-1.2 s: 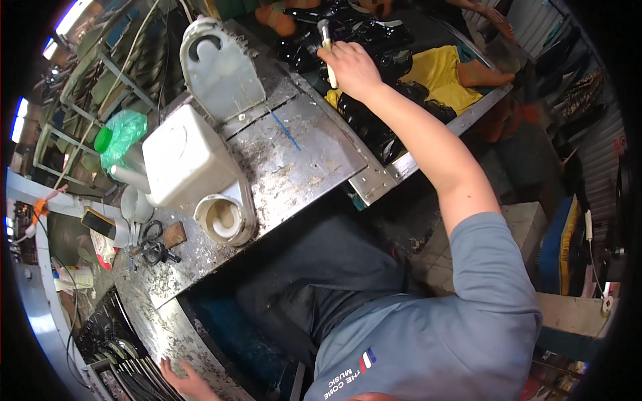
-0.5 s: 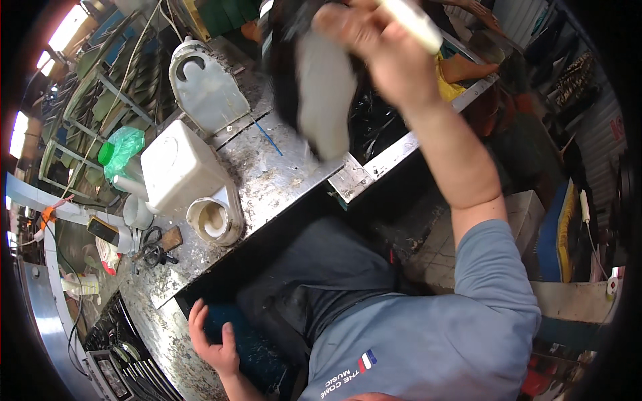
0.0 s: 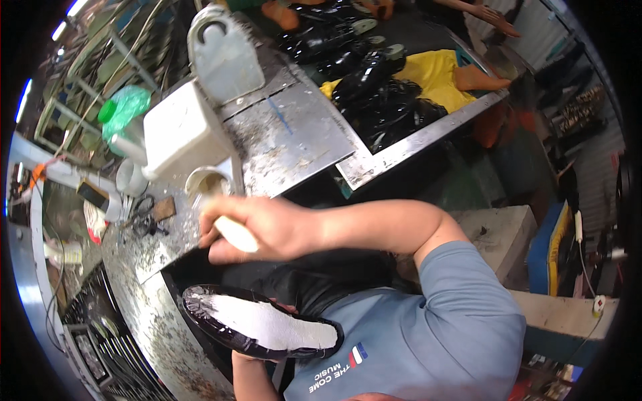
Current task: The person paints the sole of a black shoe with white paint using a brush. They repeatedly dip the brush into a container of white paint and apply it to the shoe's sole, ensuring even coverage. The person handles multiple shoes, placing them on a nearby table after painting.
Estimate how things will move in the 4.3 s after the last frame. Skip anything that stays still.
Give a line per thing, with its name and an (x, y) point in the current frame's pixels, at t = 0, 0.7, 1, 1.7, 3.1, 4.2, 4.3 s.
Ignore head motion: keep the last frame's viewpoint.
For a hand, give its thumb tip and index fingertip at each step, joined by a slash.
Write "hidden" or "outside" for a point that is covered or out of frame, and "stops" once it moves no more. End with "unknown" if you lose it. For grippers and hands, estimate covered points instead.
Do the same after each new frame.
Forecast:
paintbrush with cream handle: (227, 225) (217, 171) (226, 177) (239, 271) (270, 331) (239, 306) (241, 306)
glossy black shoe with white sole: (261, 323) (247, 342) (228, 356) (233, 346) (227, 328) (225, 322) (225, 321)
left hand: (261, 338)/(268, 298) (270, 371)/(243, 317) (222, 362)/(220, 315) (234, 363)/(229, 362) (216, 319)/(186, 307) (273, 361)/(242, 317) (272, 361)/(242, 317)
right hand: (216, 258)/(205, 228) (206, 185)/(205, 175) (214, 190)/(212, 181) (232, 288)/(218, 276) (271, 344)/(251, 338) (236, 315)/(215, 314) (237, 315)/(217, 314)

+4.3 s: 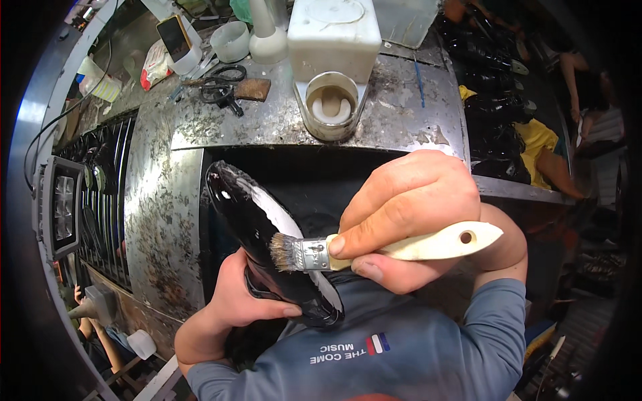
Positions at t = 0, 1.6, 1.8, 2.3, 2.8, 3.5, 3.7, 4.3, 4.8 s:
paintbrush with cream handle: (379, 249) (369, 107) (379, 104) (355, 217) (372, 267) (392, 297) (388, 293) (328, 258) (338, 234)
glossy black shoe with white sole: (273, 244) (262, 261) (262, 259) (267, 258) (259, 253) (278, 263) (286, 265) (262, 304) (285, 290)
left hand: (299, 312)/(288, 247) (220, 269)/(253, 239) (221, 267)/(251, 235) (243, 274)/(275, 238) (230, 265)/(260, 233) (222, 236)/(272, 215) (250, 236)/(298, 220) (278, 231)/(330, 226) (288, 235)/(341, 234)
right hand: (357, 256)/(338, 244) (358, 106)/(359, 96) (361, 104)/(362, 92) (329, 234)/(321, 211) (339, 280)/(333, 270) (358, 309)/(350, 301) (350, 302)/(340, 298) (325, 295)/(317, 290) (337, 263)/(330, 262)

